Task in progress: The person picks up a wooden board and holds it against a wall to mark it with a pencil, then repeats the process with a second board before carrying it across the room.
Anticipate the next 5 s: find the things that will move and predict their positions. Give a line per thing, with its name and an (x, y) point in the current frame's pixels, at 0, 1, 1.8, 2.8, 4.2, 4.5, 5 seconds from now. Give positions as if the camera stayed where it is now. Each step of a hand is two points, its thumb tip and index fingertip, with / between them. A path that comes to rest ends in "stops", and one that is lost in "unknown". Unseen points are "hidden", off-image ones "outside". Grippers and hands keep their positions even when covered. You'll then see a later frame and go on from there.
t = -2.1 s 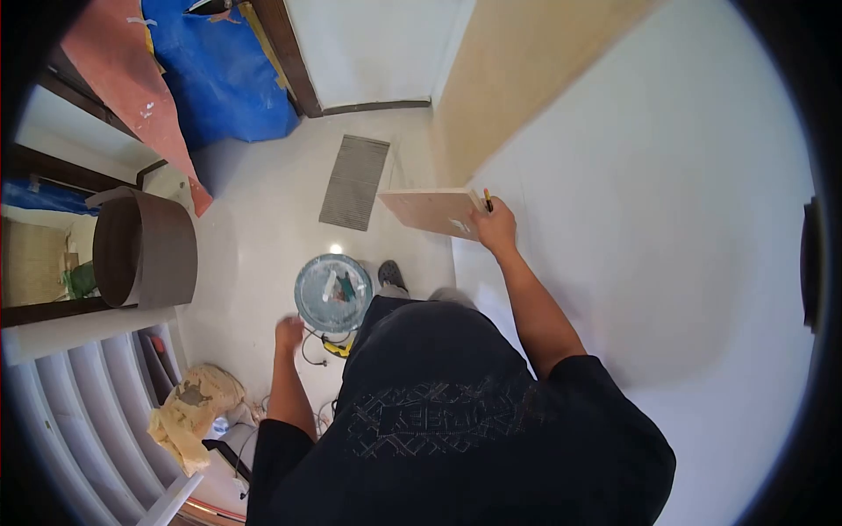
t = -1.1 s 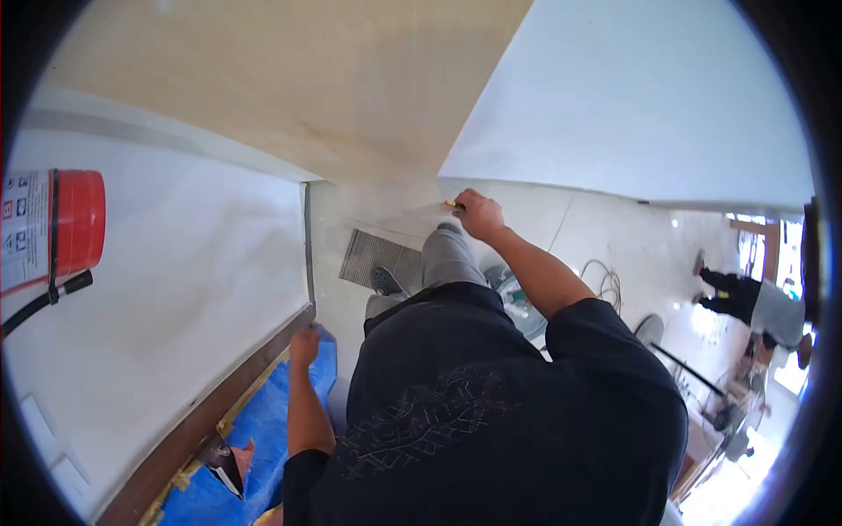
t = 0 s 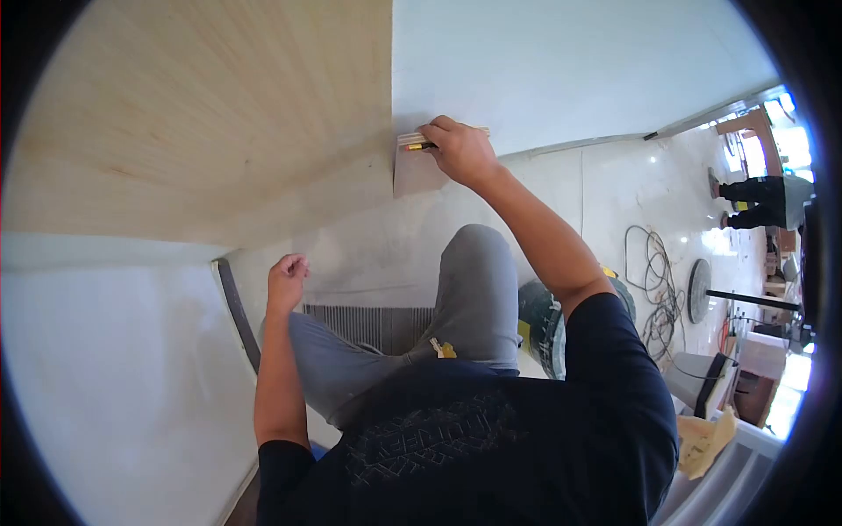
black and yellow pencil: (421, 146) (450, 163) (445, 163) (443, 163) (443, 165) (440, 166) (450, 165)
left hand: (305, 261)/(306, 261) (277, 219)/(283, 218) (271, 223)/(267, 223) (279, 218)/(278, 214) (272, 217)/(275, 226) (269, 217)/(273, 230) (268, 218)/(272, 222)
right hand: (432, 148)/(424, 134) (427, 168)/(464, 153) (417, 170)/(463, 153) (419, 169)/(465, 153) (410, 169)/(456, 150) (408, 172)/(446, 151) (423, 171)/(446, 167)

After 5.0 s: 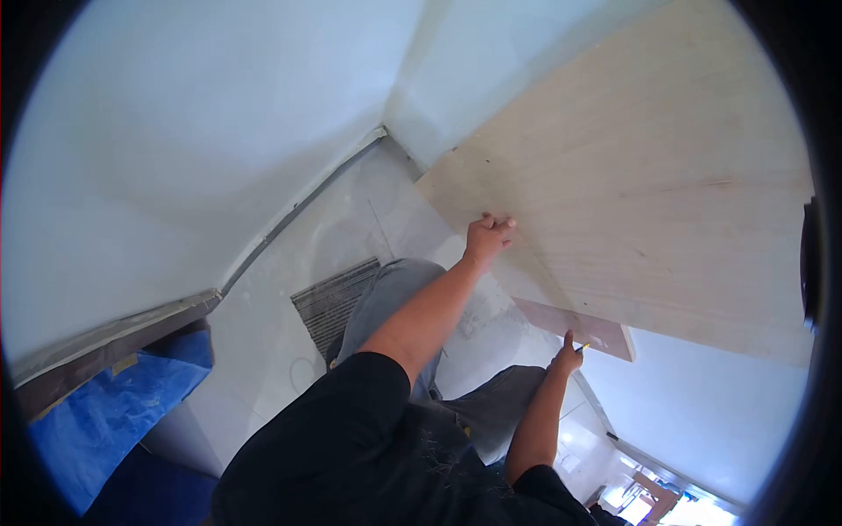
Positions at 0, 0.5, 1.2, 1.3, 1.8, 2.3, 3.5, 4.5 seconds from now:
small plywood board: (581, 329) (585, 327) (585, 327) (585, 327) (585, 327) (585, 327) (582, 327) (599, 344)
black and yellow pencil: (581, 347) (507, 209) (463, 175) (462, 174) (463, 174) (464, 175) (628, 368) (623, 376)
right hand: (571, 330)/(575, 342) (498, 203)/(489, 203) (456, 171)/(461, 163) (457, 171)/(461, 163) (457, 172)/(461, 165) (457, 171)/(461, 164) (623, 352)/(617, 351) (622, 368)/(636, 364)

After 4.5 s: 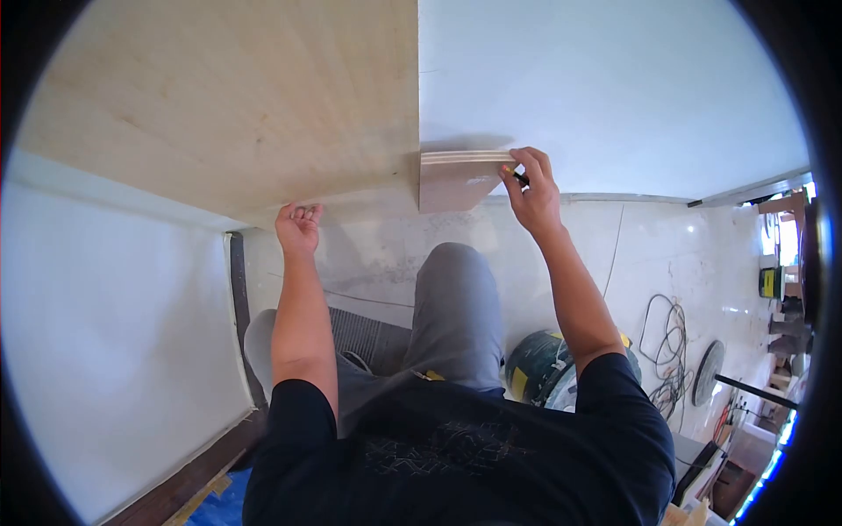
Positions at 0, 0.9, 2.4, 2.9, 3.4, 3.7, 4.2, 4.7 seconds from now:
black and yellow pencil: (518, 176) (490, 192) stops
left hand: (292, 203)/(296, 201) (298, 201)/(300, 200) (296, 212)/(276, 212) (268, 218)/(258, 213) (270, 217)/(263, 215) (269, 216)/(262, 216) (267, 219)/(260, 221) (268, 219)/(257, 221)
right hand: (507, 171)/(515, 149) (477, 188)/(487, 187) stops

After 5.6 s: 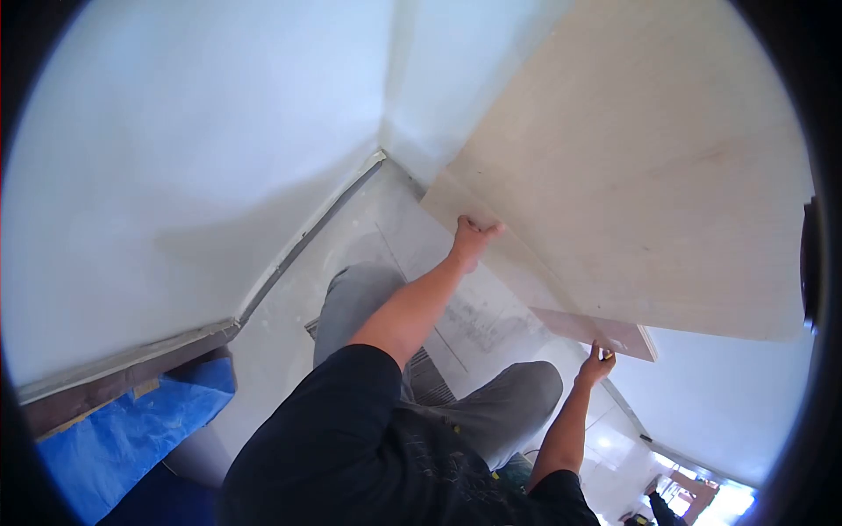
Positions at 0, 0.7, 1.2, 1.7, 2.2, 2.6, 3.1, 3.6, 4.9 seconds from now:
small plywood board: (599, 334) (585, 337) (560, 334) (514, 263) (512, 242) (515, 240) (530, 242) (527, 237) (523, 238)
black and yellow pencil: (603, 354) (637, 371) (631, 365) (581, 290) (562, 262) (561, 265) (545, 320) (537, 299) (537, 296)
left hand: (501, 225)/(480, 219) (502, 226)/(479, 221) (502, 226)/(473, 221) (489, 210)/(469, 219) (475, 202)/(472, 223) (481, 214)/(468, 219) (497, 235)/(478, 221) (506, 259)/(465, 227) (457, 218)/(494, 226)
right hand: (599, 340)/(612, 348) (626, 370)/(639, 363) (618, 360)/(630, 349) (568, 285)/(580, 273) (556, 256)/(569, 242) (559, 255)/(572, 238) (552, 297)/(544, 295) (544, 282)/(540, 273) (544, 281)/(540, 270)

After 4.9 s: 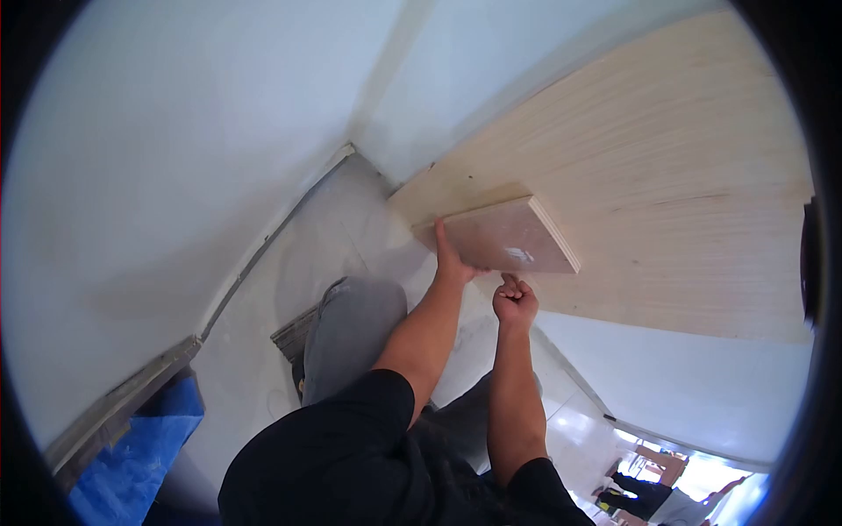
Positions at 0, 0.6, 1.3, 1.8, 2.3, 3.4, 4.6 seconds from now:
small plywood board: (500, 239) (472, 209) stops
black and yellow pencil: (513, 295) (512, 298) (516, 297) (516, 298) (514, 297) (512, 292) (500, 277)
left hand: (435, 219)/(469, 226) (398, 191)/(433, 209) (402, 189)/(436, 207) (404, 189)/(436, 209) (407, 190)/(433, 205) (495, 220)/(460, 162) (489, 218)/(452, 168)
right hand: (519, 280)/(515, 270) (521, 285)/(513, 274) (524, 285)/(514, 274) (522, 284)/(515, 275) (522, 283)/(515, 274) (524, 272)/(522, 285) (507, 247)/(499, 251)

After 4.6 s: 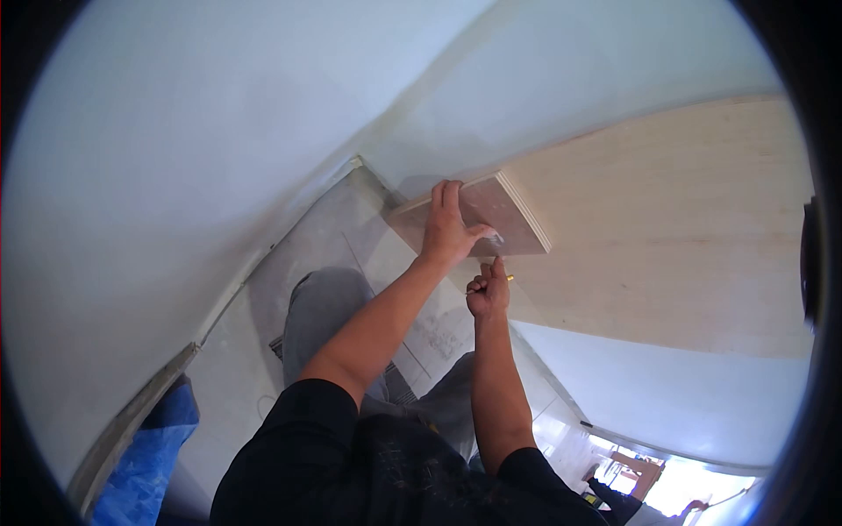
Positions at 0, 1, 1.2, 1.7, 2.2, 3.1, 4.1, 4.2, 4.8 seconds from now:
left hand: (489, 230)/(459, 185) (488, 230)/(443, 187) (488, 230)/(440, 187) (487, 230)/(441, 188) (486, 229)/(444, 188) (482, 228)/(443, 188) (493, 216)/(480, 171) (494, 216)/(479, 172) (493, 214)/(466, 177)

